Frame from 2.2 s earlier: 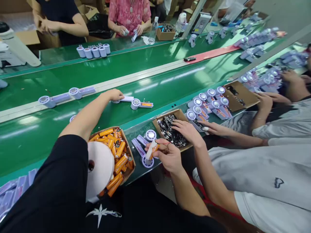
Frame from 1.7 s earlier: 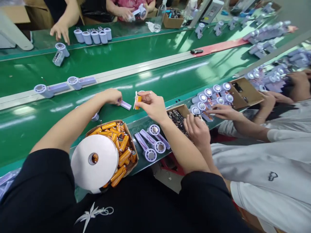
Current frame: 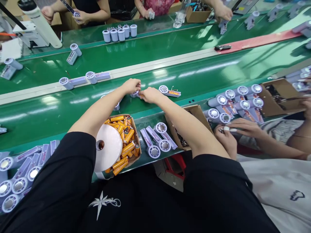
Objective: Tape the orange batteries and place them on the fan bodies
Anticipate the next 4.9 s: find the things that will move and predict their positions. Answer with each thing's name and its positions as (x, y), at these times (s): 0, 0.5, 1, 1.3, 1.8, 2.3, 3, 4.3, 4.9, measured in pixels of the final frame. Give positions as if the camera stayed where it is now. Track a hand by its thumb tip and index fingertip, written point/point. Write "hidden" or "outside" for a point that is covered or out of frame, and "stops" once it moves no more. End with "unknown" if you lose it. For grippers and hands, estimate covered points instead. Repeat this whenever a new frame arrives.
white tape roll: (102, 147) (102, 147) (102, 147) (102, 147) (100, 144) (67, 155) (86, 158) (114, 146) (114, 146)
purple fan body: (136, 93) (140, 92) (139, 98) (139, 102) (158, 108) stops
purple fan body: hidden hidden (106, 98) (64, 134) (13, 186) (13, 186) (13, 186) (62, 146) (86, 113)
purple fan body: (81, 134) (81, 134) (103, 105) (68, 141) (59, 159) stops
orange battery: (141, 94) (144, 95) (145, 101) (145, 105) (161, 116) stops
orange battery: hidden hidden hidden hidden hidden hidden (88, 195) (113, 191) (83, 111)
left hand: (139, 90)/(141, 89) (137, 85)/(137, 82) (111, 113)/(109, 103) (72, 146)/(73, 134) (94, 162)/(104, 148) (82, 168)/(59, 161) (85, 171)/(87, 166) (74, 140)/(76, 139) (92, 112)/(94, 110)

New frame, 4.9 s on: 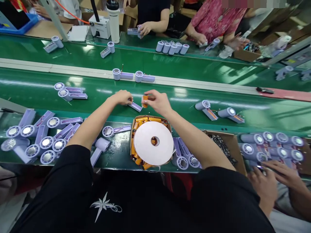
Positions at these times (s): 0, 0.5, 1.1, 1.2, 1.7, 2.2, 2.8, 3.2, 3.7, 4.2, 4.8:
white tape roll: (154, 142) (154, 142) (150, 137) (148, 136) (128, 136) (130, 135) (128, 134) (127, 132) (148, 133) stops
purple fan body: (132, 104) (133, 104) (156, 110) stops
purple fan body: (115, 131) (115, 131) (115, 131) (115, 131) (115, 131) (115, 131) (115, 131) (115, 131) (115, 131) (131, 104) (135, 105)
orange battery: (145, 101) (137, 106) (163, 115) stops
orange battery: hidden hidden hidden hidden (164, 148) (181, 145) (176, 137) (164, 148) (209, 138) (165, 104) (138, 106)
left hand: (130, 104)/(131, 103) (134, 99)/(135, 100) (142, 157)/(153, 143) (139, 155)/(148, 138) (126, 154)/(129, 139) (126, 151)/(132, 139) (125, 151)/(132, 138) (120, 149)/(133, 138) (132, 146)/(134, 129) (128, 105)/(130, 105) (137, 98)/(136, 99)
right hand: (141, 102)/(143, 95) (134, 109)/(135, 106) (158, 170)/(158, 168) (145, 174)/(146, 180) (162, 147)/(158, 143) (172, 142)/(168, 130) (173, 132)/(167, 120) (152, 146)/(155, 144) (208, 130)/(217, 120) (161, 107)/(165, 95) (135, 110)/(136, 105)

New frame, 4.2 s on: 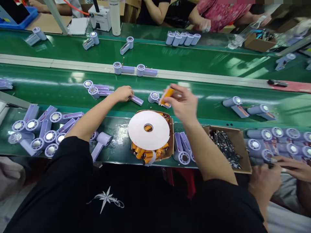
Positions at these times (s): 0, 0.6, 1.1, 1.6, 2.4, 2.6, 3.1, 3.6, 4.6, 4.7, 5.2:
white tape roll: (149, 129) (149, 129) (146, 125) (127, 124) (133, 129) (139, 131) (153, 136) stops
purple fan body: (133, 98) (137, 98) (160, 98) stops
purple fan body: (100, 93) (100, 93) (100, 93) (100, 93) (100, 93) (100, 93) (100, 93) (123, 94) (129, 95) (129, 95) (133, 96)
orange battery: (167, 96) (140, 100) (208, 114) stops
orange battery: hidden hidden hidden (165, 147) (184, 163) (192, 159) (277, 168) (173, 92) (140, 90) (140, 91) (137, 98)
left hand: (129, 99)/(131, 99) (138, 92)/(138, 93) (139, 147)/(149, 132) (123, 142)/(129, 130) (123, 146)/(138, 135) unknown
right hand: (163, 100)/(167, 87) (137, 104)/(137, 100) (154, 163)/(154, 160) (157, 140)/(161, 145) (160, 150)/(160, 139) (163, 151)/(163, 138) (221, 144)/(212, 135) (165, 97)/(168, 85) (139, 97)/(137, 91) (140, 98)/(138, 93) (139, 102)/(137, 99)

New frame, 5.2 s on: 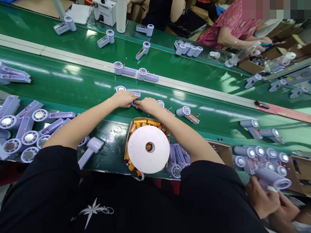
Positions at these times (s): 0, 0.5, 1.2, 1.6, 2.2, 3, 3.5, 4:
white tape roll: (149, 148) (149, 148) (145, 142) (128, 135) (119, 138) (128, 144) (126, 140) (147, 144)
purple fan body: (132, 102) (137, 104) (180, 140) stops
orange battery: (137, 104) (143, 106) (186, 140) stops
orange battery: hidden hidden hidden hidden (166, 132) (168, 167) (172, 164) (215, 148)
left hand: (130, 105)/(138, 98) (133, 105)/(140, 99) (131, 154)/(147, 148) (117, 151)/(126, 139) (109, 152)/(119, 143) (117, 155)/(132, 153) (122, 158)/(134, 152) (150, 120)/(156, 114)
right hand: (137, 107)/(135, 103) (145, 105)/(143, 103) (169, 174)/(166, 171) (122, 189)/(126, 191) (162, 133)/(159, 128) (164, 160)/(164, 157) (158, 167)/(157, 149) (208, 147)/(218, 131)

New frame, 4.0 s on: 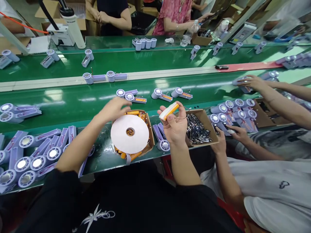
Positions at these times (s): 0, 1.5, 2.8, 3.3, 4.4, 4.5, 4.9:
white tape roll: (130, 133) (130, 133) (95, 136) (115, 138) (129, 130) stops
purple fan body: (126, 93) (121, 91) (125, 102) stops
purple fan body: (87, 157) (87, 157) (87, 157) (87, 157) (87, 157) (78, 160) (101, 96)
orange battery: (170, 111) (125, 94) (131, 103) stops
orange battery: hidden hidden (143, 135) (146, 157) (166, 145) (161, 143) (148, 127)
left hand: (127, 112)/(131, 106) (122, 89)/(120, 87) (106, 152)/(98, 138) (111, 154)/(117, 145) (99, 153)/(99, 141) (90, 159)/(96, 146) (101, 96)/(95, 92)
right hand: (167, 113)/(174, 100) (122, 100)/(120, 97) (142, 133)/(142, 129) (152, 139)/(150, 131) (167, 141)/(175, 131) (165, 143)/(172, 133) (153, 129)/(158, 116)

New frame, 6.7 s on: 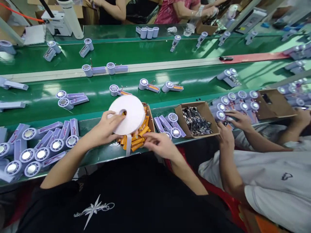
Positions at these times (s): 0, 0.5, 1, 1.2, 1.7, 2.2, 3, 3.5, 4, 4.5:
white tape roll: (126, 114) (97, 112) (107, 122) (109, 123) (113, 128) (123, 126) stops
purple fan body: (71, 102) (71, 102) (71, 102) (71, 102) (71, 102) (71, 102) (71, 102) (71, 102) (100, 101) (103, 102)
orange battery: hidden (139, 118) (142, 123) (141, 124) (146, 121) (141, 132) (138, 137) (144, 134) (125, 99) (109, 94)
left hand: (120, 135)/(127, 119) (106, 133)/(98, 116) (104, 138)/(109, 125) (105, 139)/(114, 128) (120, 144)/(119, 130) (135, 132)/(137, 126) (131, 126)/(133, 115) (119, 107)/(120, 101) (100, 103)/(102, 106) (103, 104)/(106, 105)
right hand: (140, 144)/(139, 138) (144, 128)/(135, 125) (139, 127)/(139, 116) (135, 129)/(137, 118) (150, 117)/(148, 107) (135, 137)/(130, 129) (132, 141)/(128, 131) (142, 139)/(142, 126) (121, 105)/(122, 93) (108, 99)/(106, 92)

